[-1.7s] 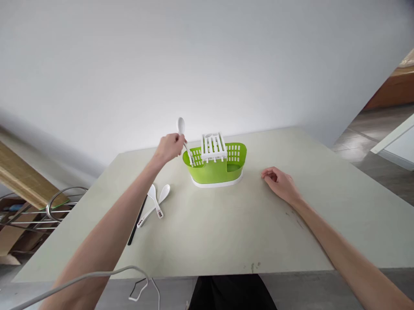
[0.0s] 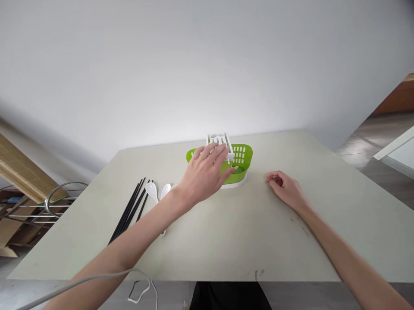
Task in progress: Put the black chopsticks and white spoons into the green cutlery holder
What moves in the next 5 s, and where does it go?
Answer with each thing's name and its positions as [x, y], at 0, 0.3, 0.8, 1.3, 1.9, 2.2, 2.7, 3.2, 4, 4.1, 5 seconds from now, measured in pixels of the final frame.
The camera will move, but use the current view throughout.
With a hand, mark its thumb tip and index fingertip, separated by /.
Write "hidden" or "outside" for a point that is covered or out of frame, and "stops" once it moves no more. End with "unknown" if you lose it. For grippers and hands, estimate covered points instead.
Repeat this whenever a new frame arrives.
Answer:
green cutlery holder: [223, 165] [209, 161] [163, 153] [154, 152] stops
left hand: [234, 169]/[234, 150] [212, 156]/[209, 144] [155, 146]/[156, 137] [185, 173]/[189, 160] [233, 192]/[233, 202] [231, 191]/[230, 203] [230, 191]/[230, 203] [230, 191]/[230, 203] [230, 192]/[231, 204] [230, 192]/[230, 204] [232, 194]/[232, 206]

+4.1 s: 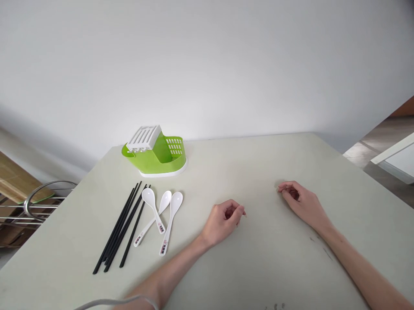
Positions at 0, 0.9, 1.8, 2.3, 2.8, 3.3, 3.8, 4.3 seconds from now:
green cutlery holder: [155, 155] [155, 155] [155, 155] [161, 156] [189, 160] [232, 165] [230, 162] [162, 154]
left hand: [245, 206]/[243, 219] [246, 209]/[245, 221] [164, 136]/[156, 126] [157, 138]/[152, 131] unknown

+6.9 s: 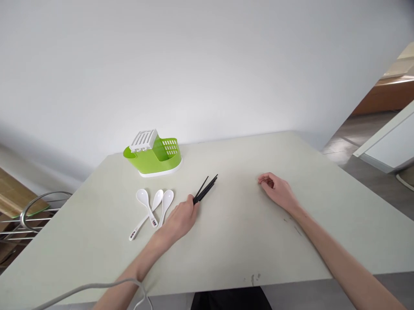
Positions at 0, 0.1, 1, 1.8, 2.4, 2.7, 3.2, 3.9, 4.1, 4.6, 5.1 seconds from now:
green cutlery holder: [153, 157] [153, 157] [153, 157] [153, 157] [153, 157] [153, 157] [153, 157] [153, 157] [153, 157] [156, 156] [176, 156]
white spoon: [164, 210] [164, 210] [164, 210] [158, 211] [160, 201] [176, 194] [243, 202] [262, 212] [259, 213] [256, 216] [256, 216]
pair of white spoons: [149, 212] [149, 212] [149, 212] [147, 208] [155, 198] [173, 189] [237, 195] [252, 201] [251, 201] [247, 212] [247, 212]
pair of black chopsticks: [195, 200] [199, 202] [192, 209] [189, 215] stops
pair of black chopsticks: [196, 201] [200, 203] [197, 213] stops
pair of black chopsticks: [197, 201] [200, 203] [209, 229] stops
left hand: [197, 204]/[195, 210] [200, 206]/[197, 209] [191, 210]/[187, 212] [157, 217]/[137, 213] [153, 215]/[151, 220] [174, 205]/[172, 213] [236, 211]/[233, 212] [250, 220]/[246, 214] [256, 222]/[244, 208] [151, 143]/[142, 132] [171, 140]/[173, 135]

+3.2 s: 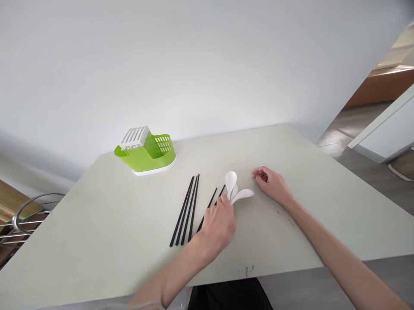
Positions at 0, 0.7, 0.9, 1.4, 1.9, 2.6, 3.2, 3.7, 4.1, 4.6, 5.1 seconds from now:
green cutlery holder: [146, 154] [146, 154] [146, 154] [148, 154] [169, 153] [213, 150] stops
white spoon: [237, 197] [255, 206] [252, 208] [250, 210] stops
pair of white spoons: [230, 190] [246, 196] [245, 196] [240, 206] stops
pair of black chopsticks: [184, 211] [184, 211] [184, 211] [184, 211] [184, 211] [184, 211] [184, 211] [184, 211] [184, 211] [182, 213] [147, 190]
left hand: [230, 206]/[227, 208] [244, 215]/[240, 209] [250, 216]/[239, 203] [141, 140]/[131, 129] [162, 137]/[164, 131] [218, 135]/[216, 126] [161, 171]/[163, 169] [181, 178]/[180, 175] [183, 181]/[181, 175] [188, 191]/[186, 181] [163, 184]/[165, 180]

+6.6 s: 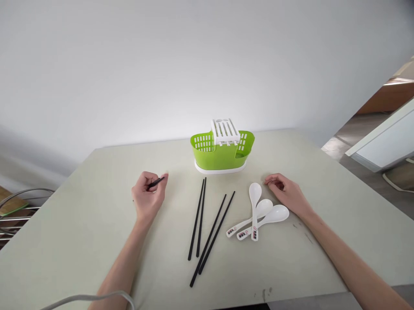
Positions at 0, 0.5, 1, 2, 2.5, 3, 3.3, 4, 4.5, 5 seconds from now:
pair of black chopsticks: [153, 183] [150, 179] [181, 186] [207, 210] [212, 202] [181, 171] [157, 151] [193, 132] stops
left hand: [165, 174]/[156, 186] [129, 169]/[152, 179] [169, 175]/[166, 192] [187, 180]/[194, 197] [193, 184]/[201, 189] [163, 170]/[165, 172] [140, 151]/[144, 155] [190, 123]/[190, 132] [190, 127]/[189, 133] [199, 171]/[193, 179]
right hand: [270, 185]/[266, 183] [270, 185]/[266, 183] [276, 180]/[272, 178] [230, 221]/[221, 218] [244, 224]/[235, 214] [327, 222]/[326, 222] [312, 225]/[310, 221] [306, 225]/[302, 222] stops

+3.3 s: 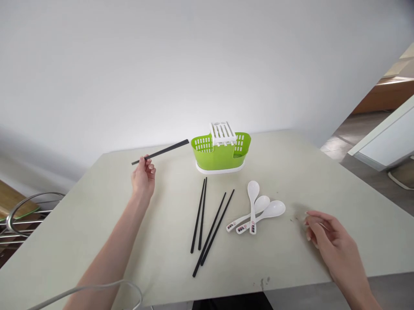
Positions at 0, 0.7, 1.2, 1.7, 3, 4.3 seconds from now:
pair of black chopsticks: [160, 152] [193, 134] stops
pair of black chopsticks: [201, 214] [201, 214] [201, 214] [201, 214] [185, 179] [211, 206]
left hand: [146, 153]/[149, 156] [190, 126]/[191, 135] [190, 130]/[189, 135] [200, 171]/[195, 179] [178, 166]/[177, 169] [202, 190]/[204, 192]
right hand: [308, 219]/[307, 215] [301, 219]/[299, 217] [301, 219]/[297, 217] [300, 219]/[297, 218] [300, 221]/[298, 218] [235, 238]/[226, 227]

